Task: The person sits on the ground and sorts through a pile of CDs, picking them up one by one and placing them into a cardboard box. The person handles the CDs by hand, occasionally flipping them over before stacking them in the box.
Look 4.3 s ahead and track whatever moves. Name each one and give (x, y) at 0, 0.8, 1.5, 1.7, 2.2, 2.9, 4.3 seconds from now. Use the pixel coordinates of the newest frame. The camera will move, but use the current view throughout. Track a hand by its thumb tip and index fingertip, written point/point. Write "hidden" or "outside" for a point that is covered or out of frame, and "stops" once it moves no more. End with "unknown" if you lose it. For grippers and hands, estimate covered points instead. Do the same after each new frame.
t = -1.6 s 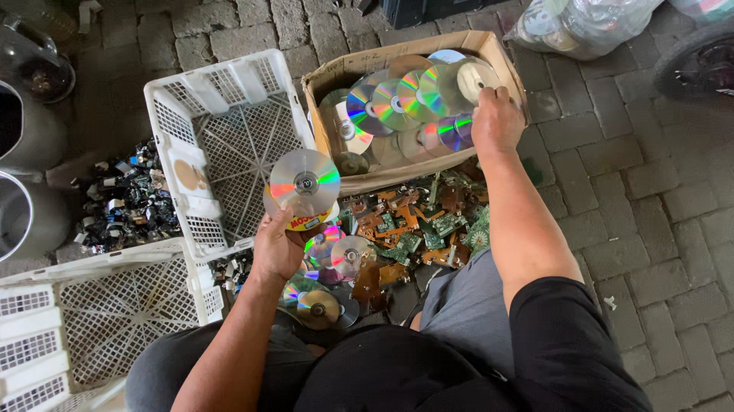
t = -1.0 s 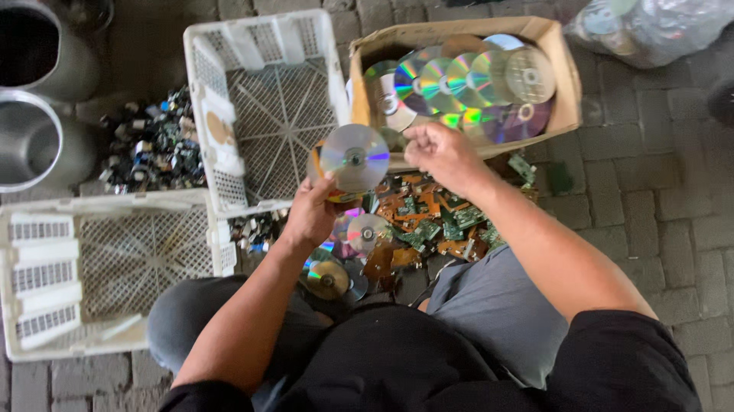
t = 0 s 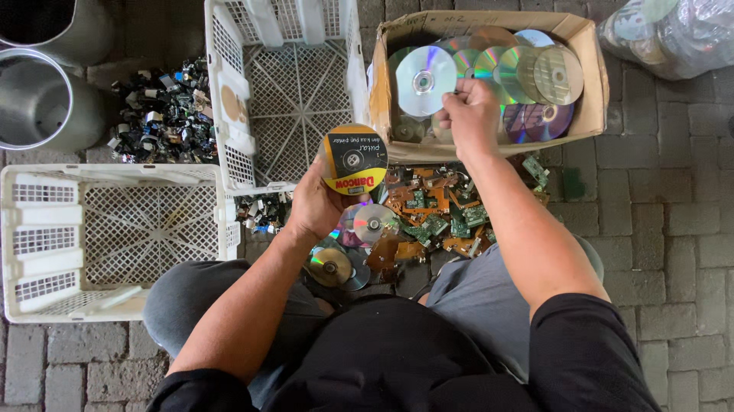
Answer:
bright silver CD: (425, 81) (411, 79) stops
CD with black and yellow Dancow label: (353, 159) (369, 156) (441, 83) (448, 92) (429, 107) (417, 125) (420, 126)
dull grey CD: hidden (342, 151) (351, 152) (350, 152) (350, 153) (354, 151) (486, 86)
left hand: (321, 155)/(354, 158) (339, 161)/(355, 154) (331, 157)/(346, 147) (330, 157)/(345, 148) (331, 155)/(346, 142) (343, 160)/(350, 154) (352, 167)/(368, 160)
right hand: (448, 96)/(452, 89) (402, 138)/(401, 127) (469, 90)/(473, 85) (480, 88)/(476, 82) (456, 98)/(455, 94) (434, 113)/(431, 106) (518, 79)/(511, 70)

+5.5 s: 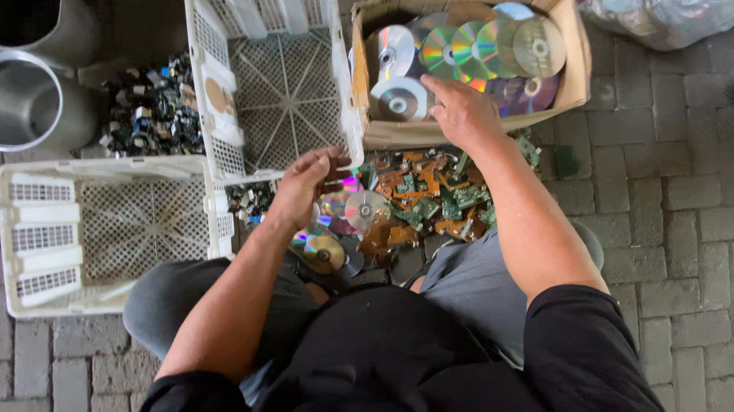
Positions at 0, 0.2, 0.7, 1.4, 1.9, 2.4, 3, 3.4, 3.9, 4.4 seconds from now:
fanned bunch of CDs: (333, 214) (333, 214) (333, 214) (333, 214) (333, 214) (293, 205) (305, 217) (299, 235) (327, 289) (395, 260)
left hand: (325, 154)/(340, 142) (314, 155)/(326, 146) (290, 180)/(289, 172) (317, 201)/(290, 180) (313, 226)/(291, 200) (313, 229)/(296, 193) (315, 219)/(300, 200) (287, 215)/(266, 199) (322, 212)/(290, 194) (352, 195)/(311, 173)
right hand: (432, 106)/(422, 76) (436, 108)/(433, 95) (404, 119)/(408, 119) (407, 122)/(411, 119) (418, 115)/(417, 101) (418, 119)/(416, 115) (410, 115)/(409, 116) (400, 129)/(401, 118) (358, 196)/(374, 146) (388, 184)/(399, 142)

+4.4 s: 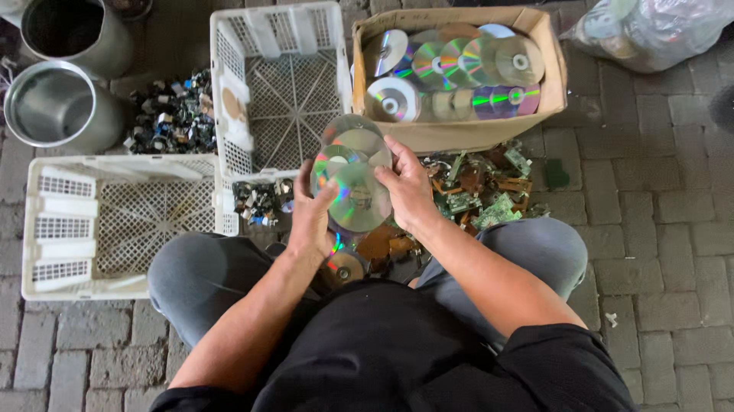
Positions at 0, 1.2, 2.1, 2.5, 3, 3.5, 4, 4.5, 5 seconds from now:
fanned bunch of CDs: (352, 166) (306, 127) (314, 123) (316, 126) (323, 128) (319, 115) (310, 110) (316, 111) (311, 115)
pale green CD: (358, 197) (351, 164) (420, 80) (422, 88) (435, 97) (429, 77) stops
broken silver CD piece: hidden hidden (346, 159) (349, 164) (356, 170) (359, 166) (364, 148) (409, 110) hidden
green mini CD: hidden (316, 156) (318, 157) (321, 162) (328, 165) (331, 159) (323, 152) (328, 158) (333, 164)
left hand: (341, 176)/(309, 163) (319, 164)/(329, 155) (314, 159)/(329, 153) (319, 164)/(329, 160) (325, 167)/(336, 163) (330, 161)/(336, 159) (323, 151)/(329, 149) (312, 148)/(325, 142) (318, 158)/(329, 150)
right hand: (375, 171)/(386, 136) (377, 156)/(374, 141) (450, 82)/(451, 72) (449, 79)/(444, 73) (460, 92)/(452, 76) (376, 128)/(372, 118) (385, 134)/(380, 122) (425, 100)/(416, 96) (399, 111)/(396, 95)

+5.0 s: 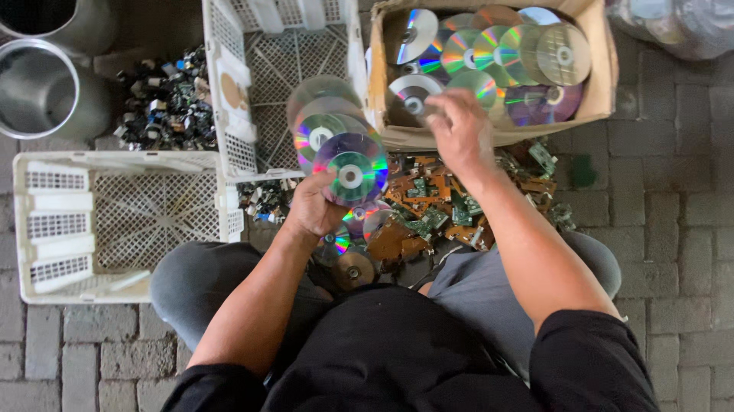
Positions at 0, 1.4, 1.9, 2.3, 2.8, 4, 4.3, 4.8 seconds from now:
fanned bunch of CDs: (329, 129) (321, 126) (327, 130) (328, 129) (327, 126) (305, 127) (311, 127) (319, 126)
green mini CD: (350, 176) (437, 102) (422, 115) (419, 118) (402, 112) stops
purple CD: (350, 169) (349, 165) (352, 169) (353, 168) (355, 169) (427, 63) (413, 61) (413, 63)
silver mini CD: (321, 138) (316, 137) (320, 139) (321, 140) (321, 139) (307, 142) (312, 141) (320, 141)
left hand: (334, 170)/(345, 160) (328, 161)/(336, 156) (334, 161)/(349, 157) (332, 154)/(348, 161) (318, 149)/(348, 150) (300, 153)/(323, 138) (303, 152)/(326, 137) (307, 149)/(329, 135)
right hand: (426, 117)/(425, 100) (453, 105)/(451, 89) (437, 114)/(428, 103) (434, 116)/(427, 104) (409, 130)/(404, 117) (449, 72)/(452, 52) (426, 76)/(438, 42) (418, 88)/(433, 51)

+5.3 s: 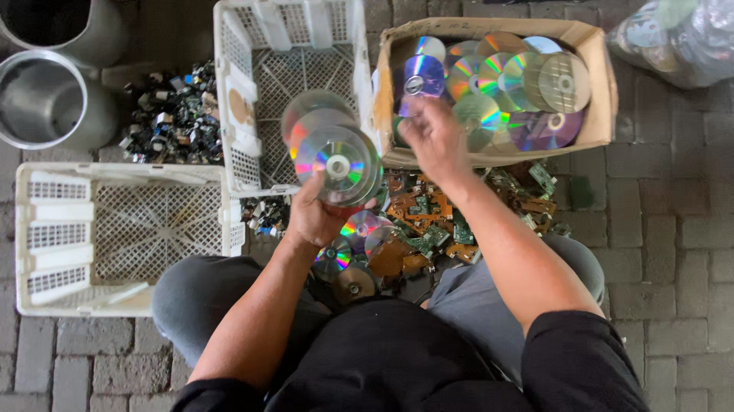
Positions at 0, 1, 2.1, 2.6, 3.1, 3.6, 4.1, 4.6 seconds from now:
fanned bunch of CDs: (330, 147) (315, 137) (321, 142) (324, 148) (330, 134) (320, 140) (328, 141) (332, 140)
silver mini CD: (337, 166) (361, 166) (434, 65) (406, 56) stops
grey CD: hidden (320, 159) (308, 170) (318, 186) (353, 180) (430, 96) (446, 83) (446, 77)
left hand: (310, 165)/(346, 162) (341, 168)/(333, 155) (294, 154)/(337, 151) (305, 152)/(333, 168) (335, 162)/(344, 157) (317, 159)/(333, 153) (321, 159)/(340, 151) (318, 155)/(343, 150)
right hand: (406, 118)/(411, 97) (371, 177)/(374, 147) (447, 71)/(453, 48) (403, 144)/(399, 133) (380, 172)/(387, 144) (458, 112)/(473, 89) (469, 102)/(487, 79) (472, 96)/(484, 83)

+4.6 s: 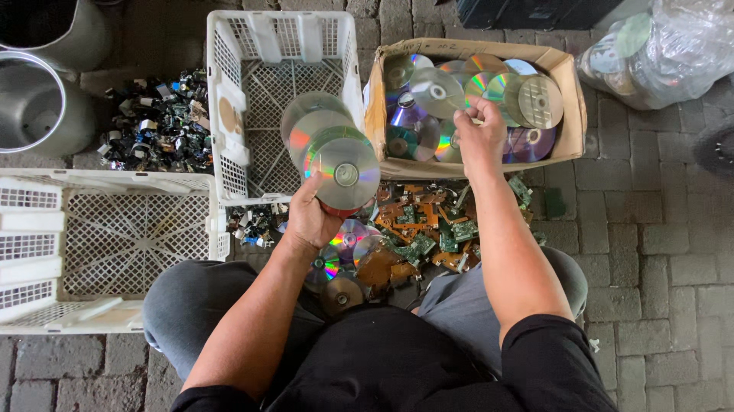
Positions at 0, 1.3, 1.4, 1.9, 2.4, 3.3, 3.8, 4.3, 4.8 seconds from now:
fanned bunch of CDs: (329, 149) (324, 144) (324, 143) (315, 138) (316, 143) (326, 146) (326, 146) (326, 146) (324, 140)
grey CD: (437, 93) (449, 65) stops
silver rainbow CD: (346, 174) (343, 168) (342, 167) (350, 169) (463, 91) (446, 103) (441, 98) (436, 84) (436, 84)
green rainbow CD: hidden hidden hidden (328, 150) (333, 166) (342, 169) (342, 168) (343, 169) (348, 169)
left hand: (316, 163)/(339, 159) (328, 169)/(333, 161) (333, 168)/(333, 160) (327, 165)/(328, 161) (286, 152)/(326, 153) (299, 157)/(333, 154) (299, 157)/(333, 154) (301, 157)/(335, 152) (306, 154)/(338, 155)
right hand: (459, 112)/(469, 100) (374, 152)/(373, 140) (368, 169)/(371, 141) (373, 164)/(377, 144) (478, 110)/(487, 92) (471, 115)/(480, 99) (455, 121)/(464, 102) (411, 138)/(411, 128) (379, 161)/(383, 143)

